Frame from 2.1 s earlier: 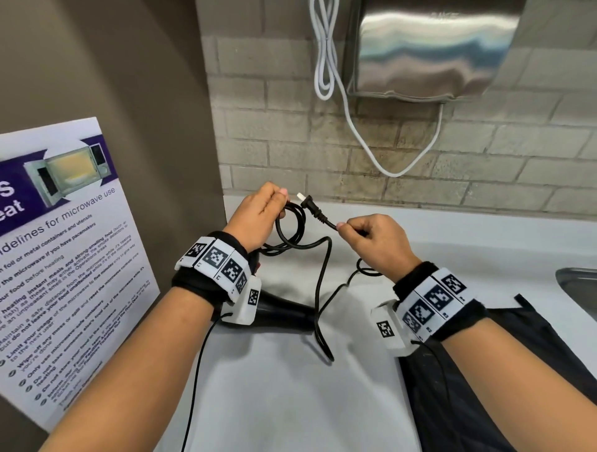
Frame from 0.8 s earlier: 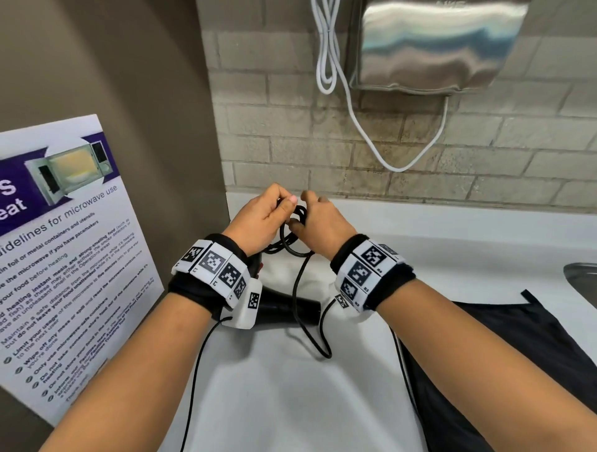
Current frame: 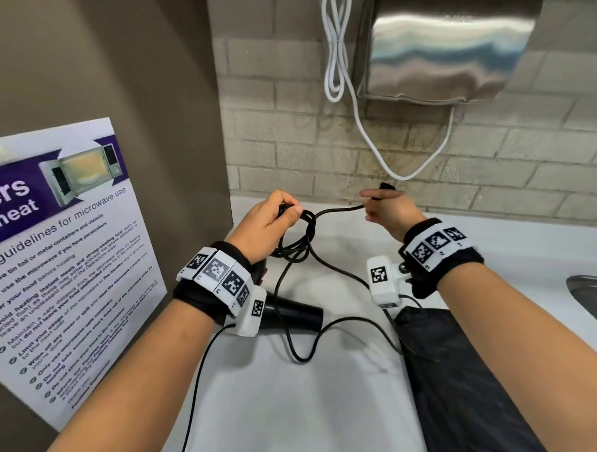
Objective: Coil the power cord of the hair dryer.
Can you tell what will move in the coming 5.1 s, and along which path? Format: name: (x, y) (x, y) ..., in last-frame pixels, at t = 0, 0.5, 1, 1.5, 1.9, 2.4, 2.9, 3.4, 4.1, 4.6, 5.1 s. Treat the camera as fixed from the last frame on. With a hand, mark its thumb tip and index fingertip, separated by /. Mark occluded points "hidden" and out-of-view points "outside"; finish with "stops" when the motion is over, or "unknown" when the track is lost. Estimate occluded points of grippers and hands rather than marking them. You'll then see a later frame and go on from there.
left hand: (296, 204)/(298, 208) (281, 193)/(285, 202) (290, 195)/(294, 204) (288, 198)/(292, 205) (280, 198)/(286, 207) (284, 194)/(290, 202) (281, 194)/(288, 203) (280, 197)/(287, 205) (275, 185)/(282, 195) (283, 190)/(290, 201) (289, 199)/(297, 210)
right hand: (364, 202)/(359, 196) (387, 251)/(392, 244) (315, 260)/(289, 242) (329, 215)/(324, 219) (385, 239)/(392, 237) (323, 239)/(299, 219) (304, 250)/(289, 236) (365, 214)/(358, 221) (306, 255)/(307, 225) (309, 221)/(310, 227) (298, 222)/(288, 230)

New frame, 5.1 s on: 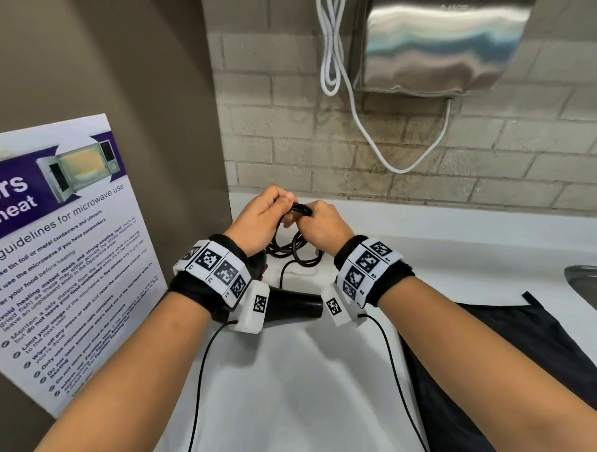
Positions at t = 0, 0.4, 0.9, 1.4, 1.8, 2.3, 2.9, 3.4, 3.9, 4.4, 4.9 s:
black power cord: (293, 239) (301, 236) (298, 236) (297, 229) (294, 233) (295, 228) (288, 226) (290, 230) (286, 226) (288, 228) (286, 236)
left hand: (287, 193)/(295, 204) (278, 185)/(290, 197) (286, 192)/(296, 206) (280, 190)/(290, 202) (273, 182)/(282, 194) (268, 174)/(276, 187) (275, 177)/(282, 192) (281, 182)/(290, 196) (278, 179)/(287, 192) (283, 184)/(292, 198) (286, 188)/(292, 202)
right hand: (296, 216)/(286, 224) (323, 224)/(317, 224) (315, 185)/(332, 206) (353, 207)/(349, 205) (325, 253)/(327, 259) (302, 254)/(299, 226) (293, 222)/(302, 223) (292, 212)/(311, 220) (299, 198)/(300, 210) (291, 210)/(303, 215) (303, 222)/(280, 203)

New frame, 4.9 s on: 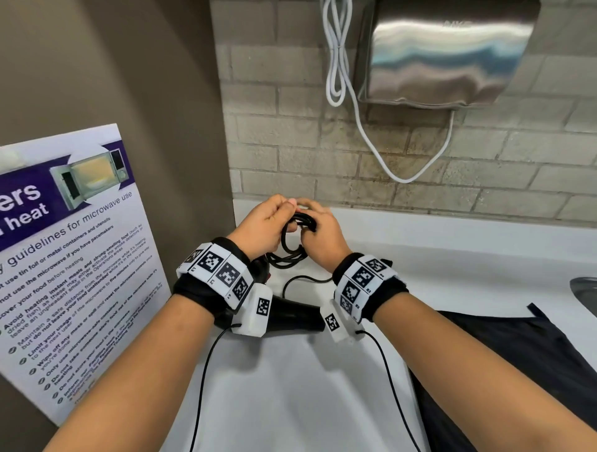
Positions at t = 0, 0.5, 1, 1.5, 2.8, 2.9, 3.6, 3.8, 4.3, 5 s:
black power cord: (290, 244) (302, 246) (301, 246) (301, 250) (292, 238) (294, 238) (304, 258) (304, 256) (303, 242) (301, 242)
left hand: (291, 197)/(297, 211) (288, 193)/(286, 211) (289, 205)/(296, 211) (296, 212)/(299, 220) (294, 192)/(299, 210) (302, 198)/(300, 213) (300, 204)/(303, 214) (299, 203)/(301, 214) (293, 191)/(295, 202) (297, 201)/(301, 210)
right hand: (307, 231)/(285, 212) (323, 244)/(327, 242) (332, 230)/(313, 240) (318, 207)/(320, 215) (295, 240)/(298, 251) (297, 242)/(300, 252) (387, 290)/(383, 298) (374, 281)/(371, 287) (337, 242)/(337, 264) (302, 225)/(316, 201)

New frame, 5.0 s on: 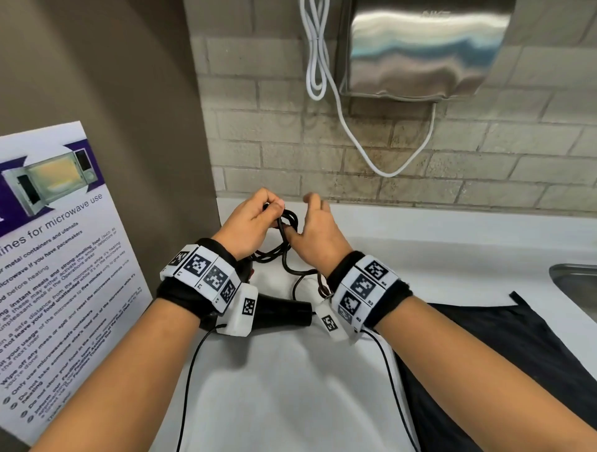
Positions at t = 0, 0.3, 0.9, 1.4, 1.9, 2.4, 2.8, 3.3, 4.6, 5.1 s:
left hand: (279, 199)/(283, 207) (279, 201)/(281, 210) (279, 202)/(280, 208) (272, 197)/(276, 205) (270, 194)/(273, 202) (267, 203)/(274, 211) (267, 197)/(273, 205) (276, 200)/(277, 207) (265, 193)/(269, 204) (265, 193)/(269, 204)
right hand: (285, 222)/(300, 198) (283, 227)/(265, 213) (346, 215)/(341, 207) (383, 244)/(383, 242) (296, 225)/(275, 214) (381, 217)/(368, 220) (338, 225)/(324, 213) (327, 188)/(320, 195) (364, 205)/(354, 211) (379, 235)/(375, 235)

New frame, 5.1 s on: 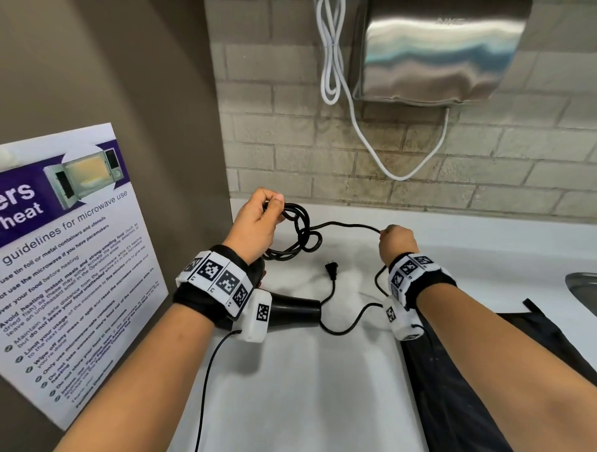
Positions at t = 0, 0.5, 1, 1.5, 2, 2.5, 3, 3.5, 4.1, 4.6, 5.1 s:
black power cord: (300, 235) (293, 235) (287, 231) (290, 235) (295, 234) (300, 232) (303, 231) (297, 223) (298, 231) stops
left hand: (279, 193)/(283, 204) (277, 188)/(282, 198) (286, 192)/(288, 201) (288, 198)/(291, 208) (282, 195)/(282, 202) (288, 198)/(288, 203) (297, 204)/(307, 198) (283, 194)/(290, 197) (297, 204)/(303, 202) (294, 205)/(301, 205) (294, 196)/(299, 206)
right hand: (389, 238)/(386, 238) (311, 252)/(299, 237) (288, 229)/(286, 225) (279, 243)/(302, 195) (324, 225)/(312, 227) (337, 199)/(329, 202) (316, 171)/(308, 166) (330, 184)/(335, 193) (308, 224)/(310, 196) (309, 215)/(314, 202) (309, 206)/(299, 201)

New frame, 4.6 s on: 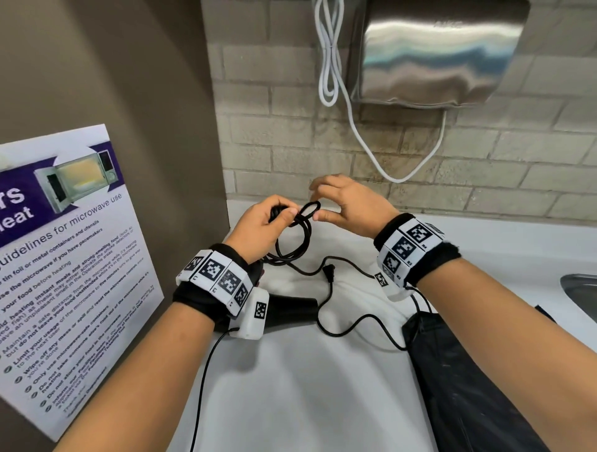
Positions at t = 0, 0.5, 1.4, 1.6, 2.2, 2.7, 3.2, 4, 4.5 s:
left hand: (293, 208)/(299, 208) (292, 199)/(298, 209) (281, 195)/(290, 195) (275, 190)/(284, 192) (284, 194)/(286, 199) (285, 197)/(287, 198) (289, 202)/(291, 203) (288, 198)/(292, 202) (281, 194)/(289, 199)
right hand: (307, 218)/(312, 204) (307, 209)/(297, 204) (302, 202)/(319, 216) (300, 209)/(302, 223) (288, 238)/(289, 248) (351, 196)/(347, 195) (333, 295)/(317, 283) (353, 212)/(344, 221) (337, 230)/(322, 231)

